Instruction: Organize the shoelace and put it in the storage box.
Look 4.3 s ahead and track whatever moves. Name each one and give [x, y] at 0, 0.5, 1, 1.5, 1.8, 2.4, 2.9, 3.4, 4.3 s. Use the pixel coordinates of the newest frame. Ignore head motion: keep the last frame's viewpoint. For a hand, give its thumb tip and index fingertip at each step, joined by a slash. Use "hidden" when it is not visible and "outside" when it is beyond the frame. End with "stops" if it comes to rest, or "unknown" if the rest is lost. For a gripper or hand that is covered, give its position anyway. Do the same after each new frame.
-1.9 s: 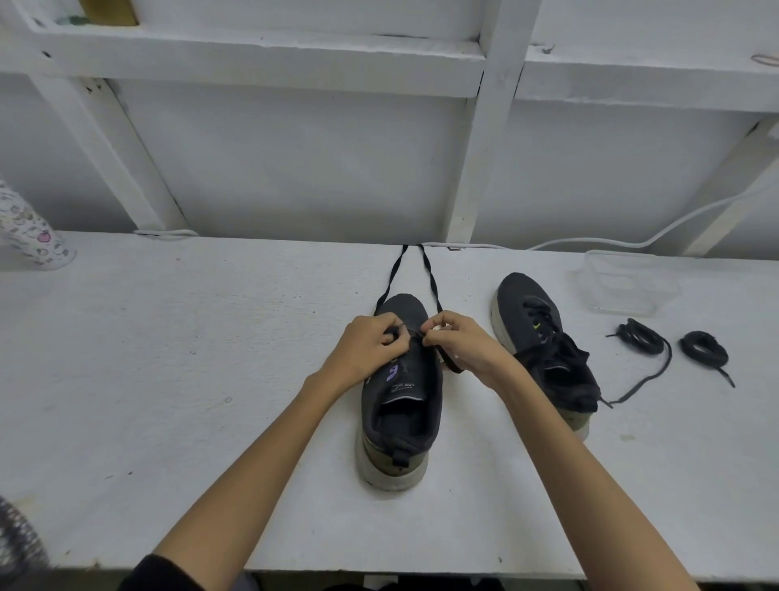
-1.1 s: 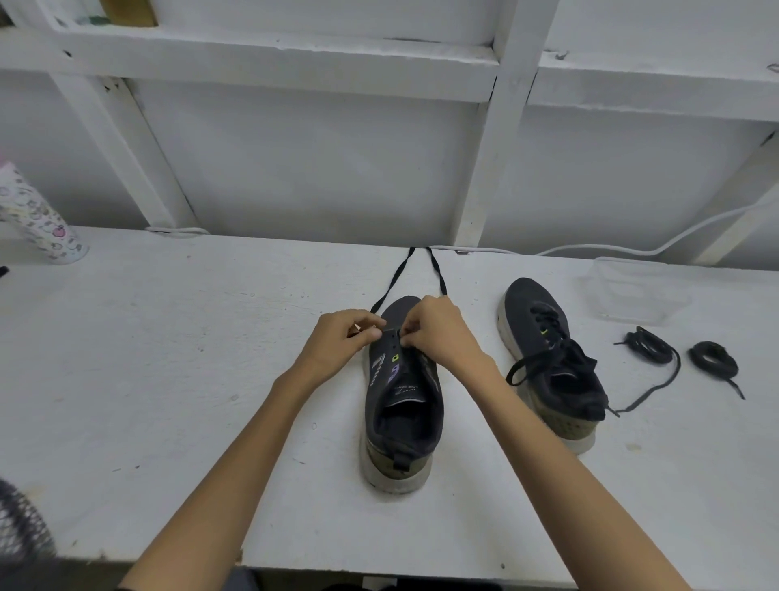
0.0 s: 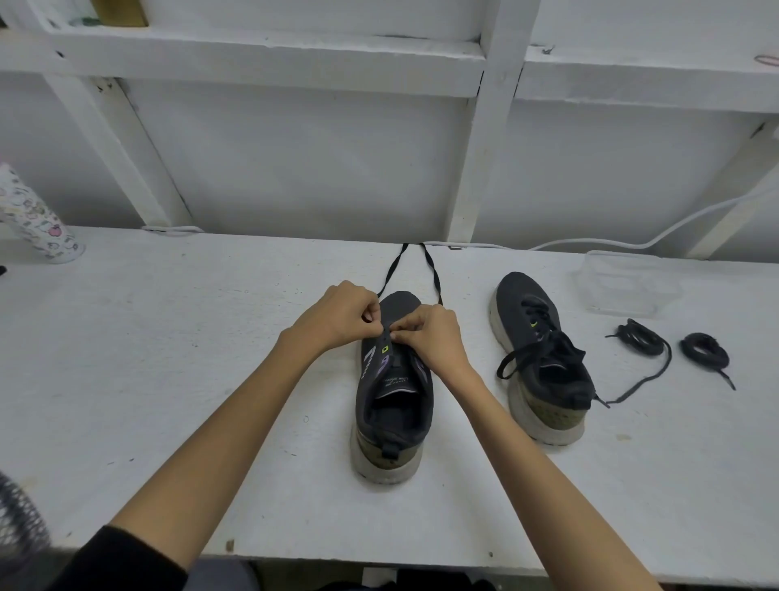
black shoelace: [432, 271] [433, 273] [433, 274] [432, 273] [433, 273] [431, 270] [430, 262] [410, 265] [393, 265]
left hand: [371, 324]/[374, 327] [380, 335]/[382, 337] [381, 333]/[382, 336] [388, 330]/[392, 319] [394, 334]/[398, 316] [396, 320]/[397, 316] [418, 325]/[418, 304] [420, 327]/[417, 315] [419, 314]/[411, 316]
right hand: [395, 333]/[391, 326] [393, 335]/[389, 331] [397, 329]/[391, 329] [399, 329]/[399, 334] [417, 314]/[414, 319] [403, 314]/[400, 298] [401, 312]/[403, 308] [410, 228]/[415, 227] [391, 290]/[398, 297]

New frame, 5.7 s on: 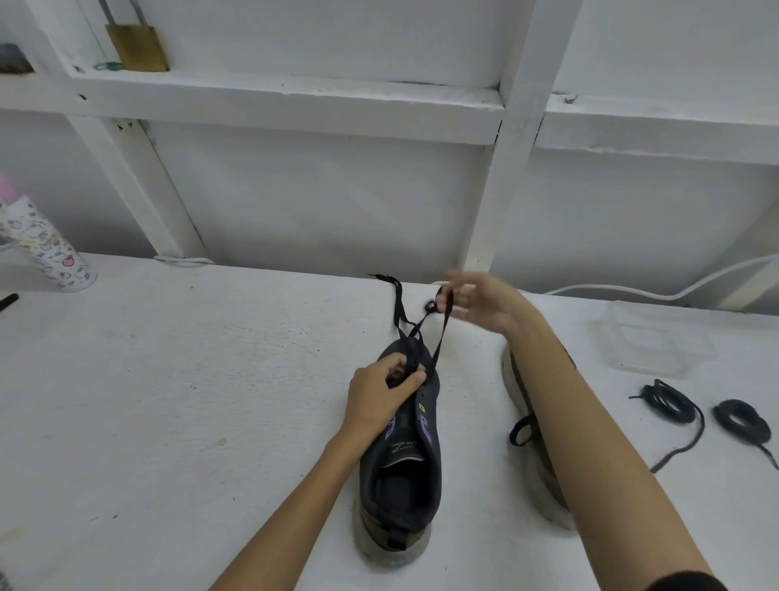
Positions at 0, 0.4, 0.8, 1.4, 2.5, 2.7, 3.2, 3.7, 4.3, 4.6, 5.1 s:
black shoelace: [428, 311] [447, 255] [453, 255] [466, 319] [419, 317] [419, 287] [407, 298] [417, 303] [417, 305] [416, 303] [423, 280]
left hand: [424, 371]/[410, 381] [423, 372]/[411, 382] [424, 371]/[414, 378] [422, 362]/[420, 365] [425, 397]/[379, 338] [424, 399]/[390, 346] [426, 397]/[390, 341] [428, 362]/[407, 321] [434, 390]/[409, 342] stops
right hand: [445, 287]/[442, 281] [459, 183]/[463, 173] [479, 200]/[485, 183] [533, 260]/[524, 250] [417, 281]/[415, 285] [419, 214]/[418, 218] [427, 280]/[435, 278] [444, 337]/[433, 330] [408, 335]/[436, 355] [411, 325]/[417, 333] [430, 240]/[435, 238]

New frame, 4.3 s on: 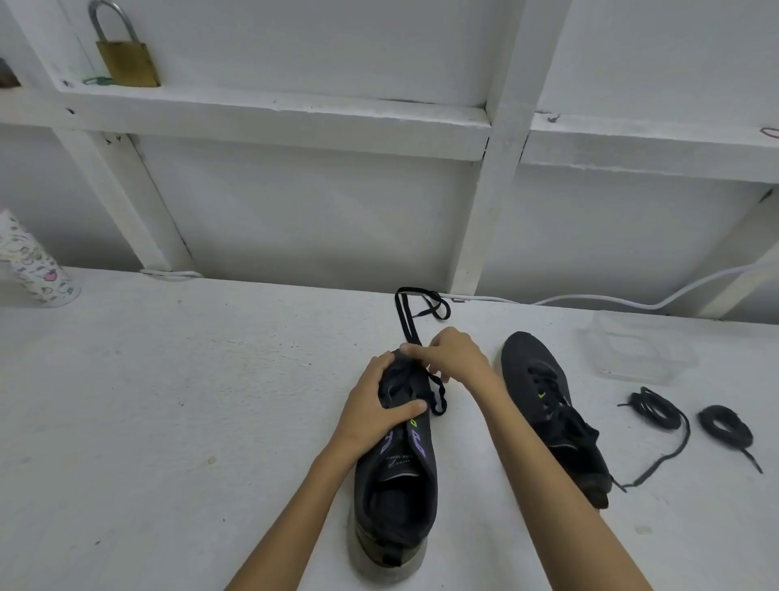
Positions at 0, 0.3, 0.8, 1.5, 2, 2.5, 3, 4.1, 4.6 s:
black shoelace: [409, 317] [408, 315] [415, 293] [405, 296] [397, 383] [400, 384] [405, 392] [410, 392] [401, 384]
left hand: [427, 402]/[402, 354] [426, 404]/[401, 354] [428, 407]/[405, 355] [424, 343]/[425, 324] [251, 343]/[242, 322] [340, 335]/[334, 306] [340, 330]/[331, 314] [344, 313]/[337, 311] [340, 346]/[354, 336]
right hand: [400, 347]/[428, 367] [403, 337]/[409, 345] [421, 252]/[426, 251] [406, 255]/[407, 258] [513, 370]/[490, 367] [441, 328]/[429, 319] [446, 327]/[451, 325] [457, 315]/[451, 307] [427, 383]/[411, 382]

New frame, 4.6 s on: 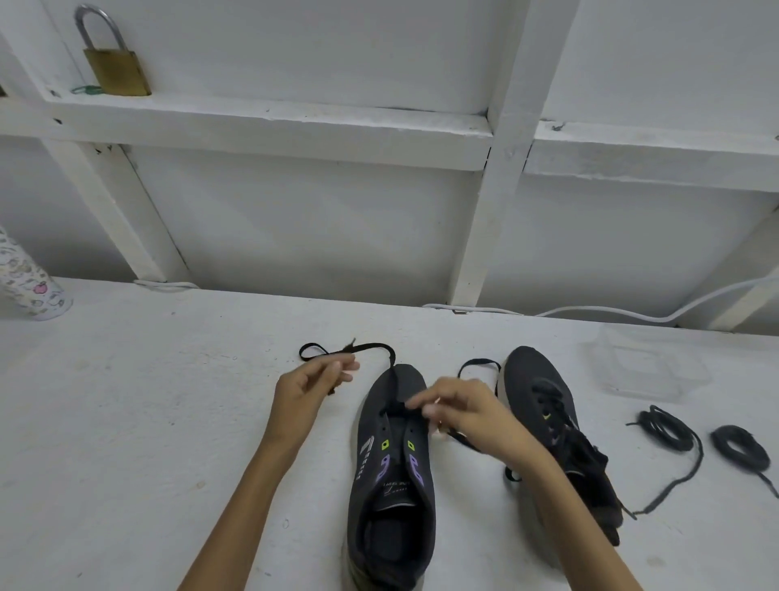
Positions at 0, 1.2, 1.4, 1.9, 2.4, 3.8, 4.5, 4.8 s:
black shoelace: [399, 406] [389, 368] stops
left hand: [336, 365]/[350, 354] [404, 435]/[413, 426] [407, 437]/[412, 423] [402, 432]/[411, 432] [398, 411]/[401, 403] [390, 427]/[383, 426] [395, 423]/[393, 419] [390, 415]/[394, 415]
right hand: [427, 404]/[409, 403] [426, 430]/[421, 416] [425, 424]/[421, 407] [405, 431]/[417, 408] [397, 412]/[402, 415] [388, 429]/[383, 418] [403, 414]/[399, 416] [396, 417]/[394, 401]

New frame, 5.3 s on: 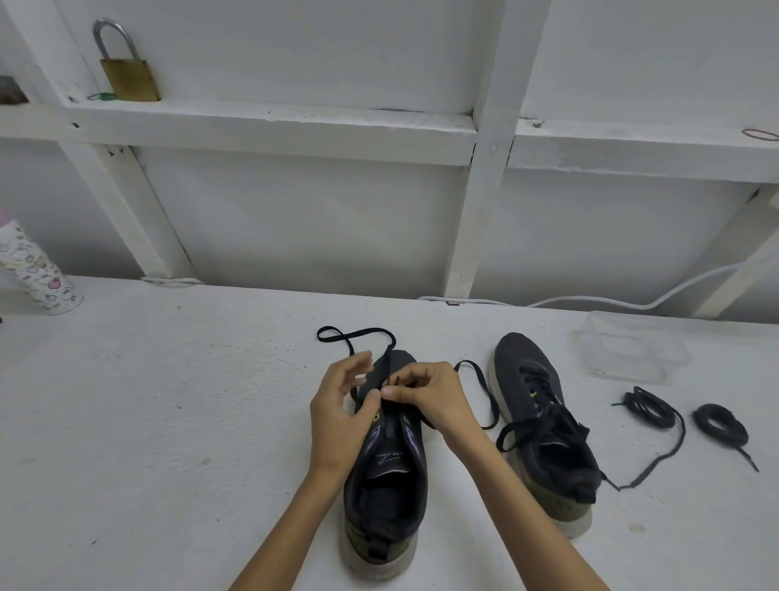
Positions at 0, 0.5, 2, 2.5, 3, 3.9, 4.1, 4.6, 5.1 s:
black shoelace: [388, 349] [391, 346] [402, 338] [400, 301] [405, 337] stops
left hand: [379, 391]/[372, 355] [409, 393]/[405, 372] [417, 395]/[414, 379] [412, 390]/[412, 381] [419, 381]/[415, 369] [401, 347]/[409, 347] [410, 328]/[417, 324] [422, 404]/[410, 372] [418, 399]/[398, 384]
right hand: [380, 394]/[386, 391] [389, 377]/[392, 372] [396, 301]/[404, 303] [409, 224]/[410, 228] [389, 349]/[398, 360] [406, 308]/[418, 331] [397, 365]/[403, 374] [387, 345]/[397, 357] [388, 332]/[391, 339]

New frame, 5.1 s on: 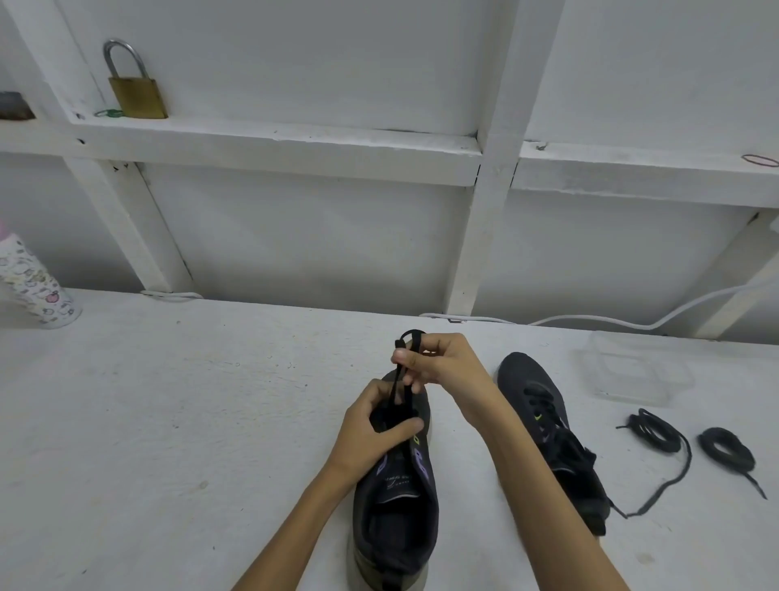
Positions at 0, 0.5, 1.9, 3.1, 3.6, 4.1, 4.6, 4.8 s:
black shoelace: [405, 359] [413, 367] [394, 417] [354, 396] [384, 418] [388, 417] stops
left hand: [422, 423]/[402, 406] [335, 373]/[330, 354] [331, 379]/[348, 375] [409, 448]/[417, 444] [390, 430]/[392, 417] [375, 436]/[378, 434] [386, 435]/[392, 437] [388, 439]/[388, 435]
right hand: [393, 354]/[395, 361] [483, 378]/[468, 345] [430, 390]/[427, 399] [406, 435]/[419, 439] [398, 428]/[404, 440] [387, 442]/[385, 434] [387, 444]/[386, 435] [386, 447]/[378, 447]

